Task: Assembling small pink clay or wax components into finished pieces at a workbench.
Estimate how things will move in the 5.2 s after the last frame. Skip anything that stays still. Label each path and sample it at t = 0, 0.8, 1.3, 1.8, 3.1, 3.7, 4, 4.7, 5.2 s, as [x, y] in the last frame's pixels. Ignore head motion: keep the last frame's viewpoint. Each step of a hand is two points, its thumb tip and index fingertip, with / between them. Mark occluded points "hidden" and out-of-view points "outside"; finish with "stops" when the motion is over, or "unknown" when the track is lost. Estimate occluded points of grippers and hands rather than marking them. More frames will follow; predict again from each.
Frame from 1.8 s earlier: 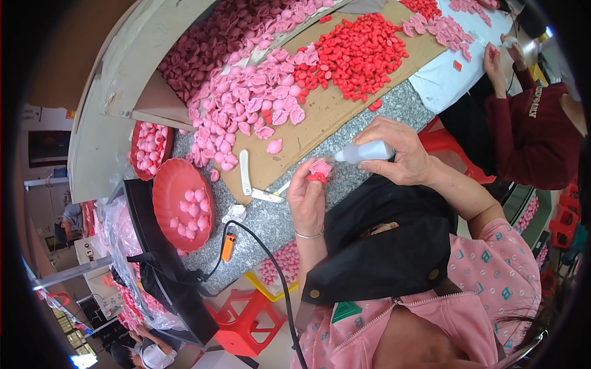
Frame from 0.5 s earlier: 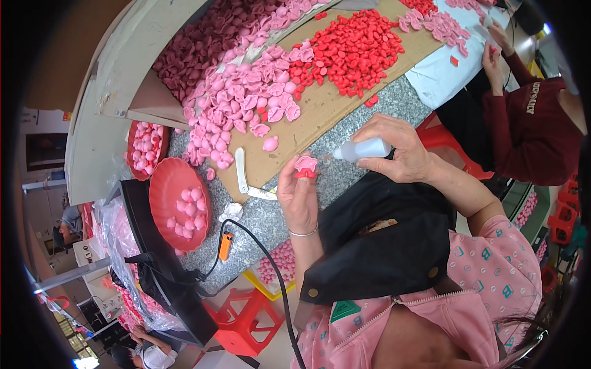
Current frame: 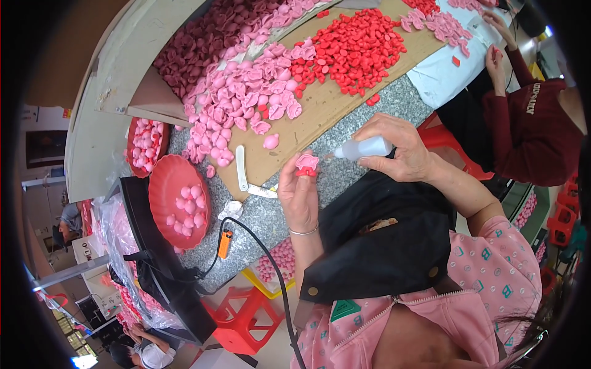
translucent glue bottle: [365, 149] [362, 154] [361, 153] [361, 152] hidden [352, 150] [352, 151] [352, 155] [410, 111]
pink toy half with red base: [307, 165] [305, 166] [303, 168] [303, 169] [301, 175] [300, 180] [298, 179] [291, 174] [291, 180]
left hand: [304, 176]/[295, 154] [301, 178]/[293, 155] [299, 180]/[292, 157] [299, 180]/[292, 158] [292, 185]/[291, 162] [292, 189]/[294, 165] [291, 188]/[291, 164] [285, 186]/[280, 162] [287, 193]/[278, 169]

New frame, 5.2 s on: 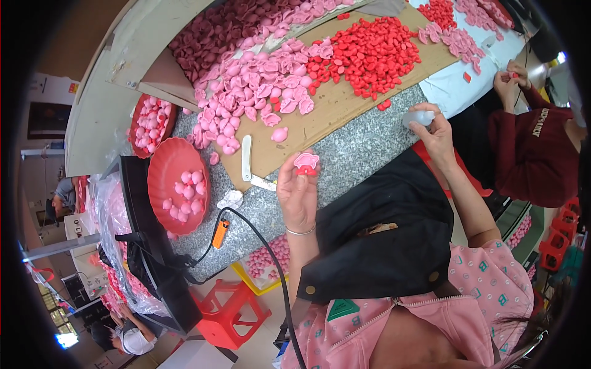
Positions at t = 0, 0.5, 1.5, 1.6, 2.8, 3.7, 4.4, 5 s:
pink toy half with red base: [307, 164] [276, 224] [240, 258] [241, 258] [240, 236] [234, 224] [250, 214] [250, 198]
crumpled white tissue: [231, 199] [231, 199] [281, 209] [282, 210] [231, 211] stops
rounded pink half shell: [279, 135] [279, 135] [279, 135] [279, 135] [284, 140] [306, 183] [321, 136] [317, 132]
left hand: [301, 177]/[294, 153] [269, 236]/[264, 212] [238, 265]/[234, 247] [238, 265]/[235, 247] [235, 247]/[232, 224] [229, 234]/[227, 216] [243, 226]/[240, 203] [244, 208]/[241, 186]
right hand: [412, 126]/[414, 108] [386, 185]/[389, 174] [259, 257]/[244, 259] [258, 256]/[244, 258] [241, 174]/[234, 167] [267, 212]/[259, 205] [281, 166]/[269, 156] [273, 156]/[277, 152]

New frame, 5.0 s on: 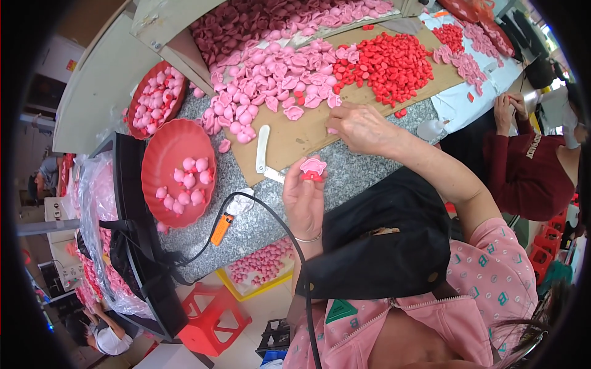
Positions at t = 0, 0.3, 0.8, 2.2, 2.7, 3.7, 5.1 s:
pink toy half with red base: [313, 170] [317, 162] [338, 150] [352, 150] [354, 149] [350, 157] [369, 149]
rounded pink half shell: [332, 130] [337, 139] [353, 141] [366, 138] [368, 137] [358, 151] [380, 142]
left hand: [307, 180]/[301, 157] [313, 172]/[306, 150] [338, 158]/[329, 139] [354, 158]/[344, 137] [356, 156]/[349, 136] [350, 163]/[346, 144] [375, 155]/[368, 139]
right hand: [334, 131]/[338, 128] [341, 146]/[337, 135] [355, 151]/[348, 138] [365, 150]/[364, 135] [367, 151]/[364, 136] [364, 159]/[357, 146] [377, 151]/[375, 143]

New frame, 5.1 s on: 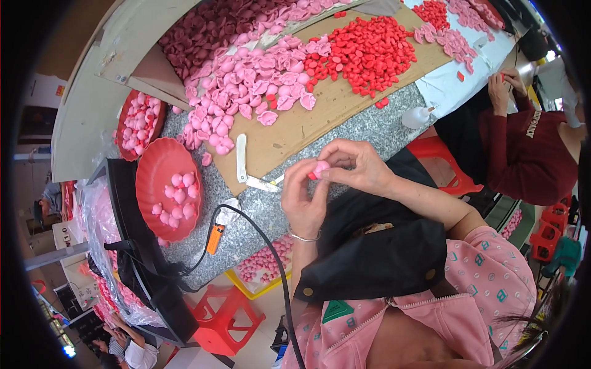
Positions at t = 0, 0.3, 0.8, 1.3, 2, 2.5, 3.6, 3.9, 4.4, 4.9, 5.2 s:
pink toy half with red base: [317, 173] [320, 177] [320, 177] [316, 175] [306, 169] [320, 170] [318, 187] [321, 179] [322, 185] stops
rounded pink half shell: [322, 168] [323, 174] [323, 173] [320, 172] [311, 166] [326, 164] [323, 182] [328, 176] [319, 189] stops
left hand: [327, 176]/[315, 162] [326, 180]/[316, 170] [327, 179]/[317, 169] [325, 178]/[312, 163] [317, 175]/[298, 158] [330, 177]/[314, 162] [326, 192]/[317, 184] [331, 187]/[320, 177] [323, 196]/[314, 186] [319, 196]/[313, 194] [318, 196]/[314, 194]
right hand: [324, 174]/[324, 165] [323, 178]/[322, 170] [325, 178]/[322, 167] [323, 181]/[321, 164] [336, 167]/[327, 149] [331, 173]/[321, 158] [324, 191]/[318, 180] [332, 183]/[323, 176] [326, 195]/[316, 178] stops

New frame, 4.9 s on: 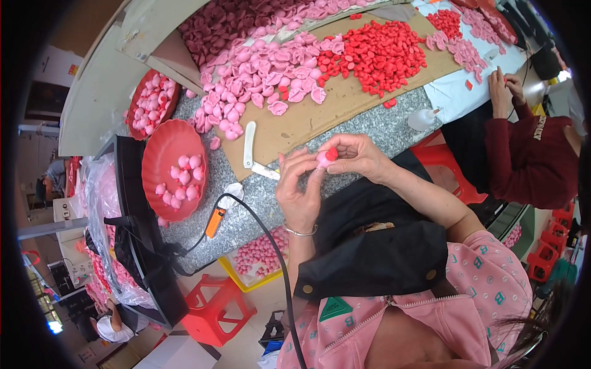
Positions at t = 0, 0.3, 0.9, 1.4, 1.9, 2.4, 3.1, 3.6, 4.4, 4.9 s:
pink toy half with red base: [328, 157] [327, 158] [330, 156] [328, 159] [322, 163] [314, 161] [271, 245] [263, 240] [407, 200] [355, 156]
rounded pink half shell: [323, 160] [323, 161] [326, 159] [326, 163] [321, 167] [313, 166] [268, 248] [260, 241] [402, 198] [352, 151]
small flat red square: [468, 85] [468, 85] [468, 85] [468, 85] [468, 85] [468, 85] [468, 85] [468, 85] [468, 85] [480, 80]
left hand: [322, 167]/[317, 163] [321, 168]/[318, 164] [324, 166]/[321, 162] [334, 169]/[315, 151] [330, 169]/[321, 156] [319, 170]/[309, 154] [277, 253]/[264, 243] [267, 247]/[257, 232] [406, 206]/[400, 185] [347, 160]/[350, 137]
right hand: [330, 170]/[322, 154] [329, 171]/[320, 155] [333, 168]/[324, 154] [335, 159]/[318, 161] [334, 157]/[315, 158] [335, 165]/[321, 158] [231, 211]/[220, 207] [270, 207]/[265, 203] [480, 98]/[479, 93] [477, 82]/[478, 78]

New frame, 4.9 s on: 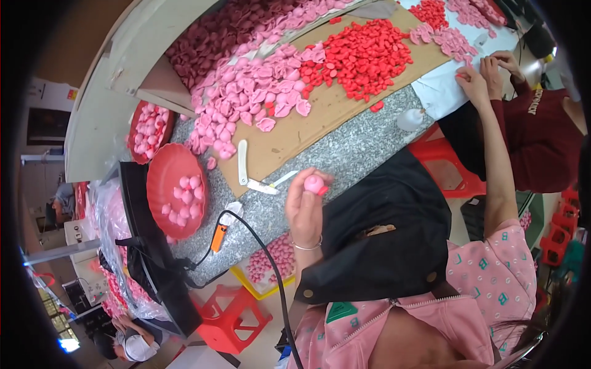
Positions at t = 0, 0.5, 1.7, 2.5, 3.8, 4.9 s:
pink toy half with red base: [317, 186] [297, 195] [294, 209] [317, 197] [324, 199] [291, 197]
rounded pink half shell: [313, 183] [295, 191] [289, 207] [314, 196] hidden [288, 193]
small flat red square: [460, 75] [398, 164] [310, 190] hidden [317, 198] [304, 184]
left hand: [308, 192]/[311, 169] [283, 197]/[295, 172] [288, 215]/[274, 180] [319, 201]/[284, 173] [318, 202]/[295, 172] [284, 204]/[282, 181]
right hand: [457, 77]/[458, 72] [402, 168]/[403, 166] [311, 187]/[309, 186] [310, 190]/[313, 189] [321, 198]/[321, 195] [305, 183]/[306, 182]

